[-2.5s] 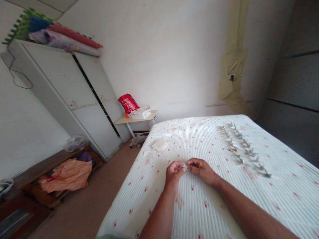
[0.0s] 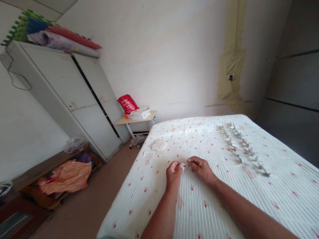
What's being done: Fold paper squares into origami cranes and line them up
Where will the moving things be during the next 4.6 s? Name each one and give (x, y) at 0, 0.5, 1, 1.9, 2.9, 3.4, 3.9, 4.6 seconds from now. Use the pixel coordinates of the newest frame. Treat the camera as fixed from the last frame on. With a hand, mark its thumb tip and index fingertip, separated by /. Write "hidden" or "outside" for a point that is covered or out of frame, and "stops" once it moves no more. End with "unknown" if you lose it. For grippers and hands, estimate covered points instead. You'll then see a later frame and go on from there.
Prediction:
left hand: (182, 166)/(182, 165) (184, 166)/(184, 168) (184, 168)/(186, 167) (186, 171)/(188, 165) (187, 173)/(188, 164) (181, 163)/(185, 164) (185, 165)/(186, 166) (186, 166)/(185, 168)
right hand: (190, 163)/(188, 163) (187, 166)/(186, 168) (186, 169)/(188, 170) (186, 168)/(187, 168) stops

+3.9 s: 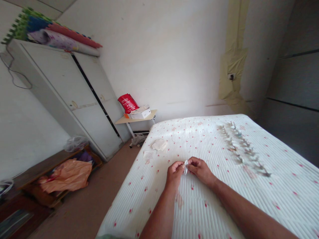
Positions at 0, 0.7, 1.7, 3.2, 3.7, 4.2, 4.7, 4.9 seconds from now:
small white folded paper: (186, 167) (186, 166) (184, 167) (188, 167) (189, 170) (191, 172) stops
left hand: (185, 165)/(186, 166) (186, 165)/(185, 167) (186, 170)/(184, 160) (188, 170)/(187, 171) (183, 172)/(187, 174) (185, 181)/(189, 180) stops
right hand: (186, 165)/(189, 167) (187, 166)/(188, 168) (187, 166)/(187, 171) (189, 166)/(191, 167) (194, 171)/(192, 175) (200, 175)/(195, 179) (193, 173)/(192, 172) (196, 173)/(193, 174)

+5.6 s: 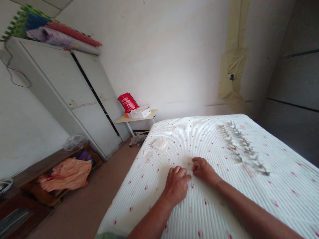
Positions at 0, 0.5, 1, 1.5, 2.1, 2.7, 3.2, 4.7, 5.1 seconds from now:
left hand: (187, 182)/(192, 179) (188, 183)/(193, 181) (187, 182)/(193, 178) (186, 183)/(193, 177) (186, 179)/(192, 175) (186, 176)/(188, 172) (187, 176)/(188, 172) (190, 178)/(190, 173) (190, 177)/(192, 173)

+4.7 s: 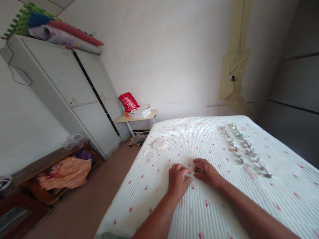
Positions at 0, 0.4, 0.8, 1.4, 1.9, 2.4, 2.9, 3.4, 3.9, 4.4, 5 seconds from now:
left hand: (190, 179)/(191, 175) (190, 178)/(193, 174) (186, 178)/(192, 175) (186, 178)/(190, 172) (186, 178)/(189, 173) (188, 178)/(190, 173) (187, 177)/(191, 174) (183, 176)/(190, 173) (186, 175)/(190, 173) (187, 173)/(190, 173) (186, 171)/(188, 172)
right hand: (197, 173)/(195, 174) (197, 171)/(197, 172) (197, 169)/(194, 171) (197, 174)/(194, 176) (197, 176)/(194, 178) (196, 173)/(195, 177) (196, 176)/(194, 176) (193, 177)/(193, 174) (191, 175)/(194, 175) (191, 171)/(194, 175) (194, 166)/(194, 173)

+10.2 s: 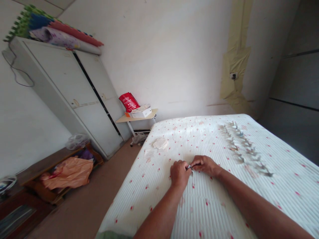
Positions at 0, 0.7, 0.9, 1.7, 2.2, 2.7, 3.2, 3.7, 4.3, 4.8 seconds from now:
left hand: (189, 169)/(187, 170) (190, 171)/(188, 170) (190, 172)/(189, 169) (189, 174)/(192, 173) (184, 170)/(187, 172) (184, 170)/(187, 172) (185, 170)/(186, 172) (185, 169)/(186, 170) (185, 176)/(192, 173) (190, 182)/(195, 178)

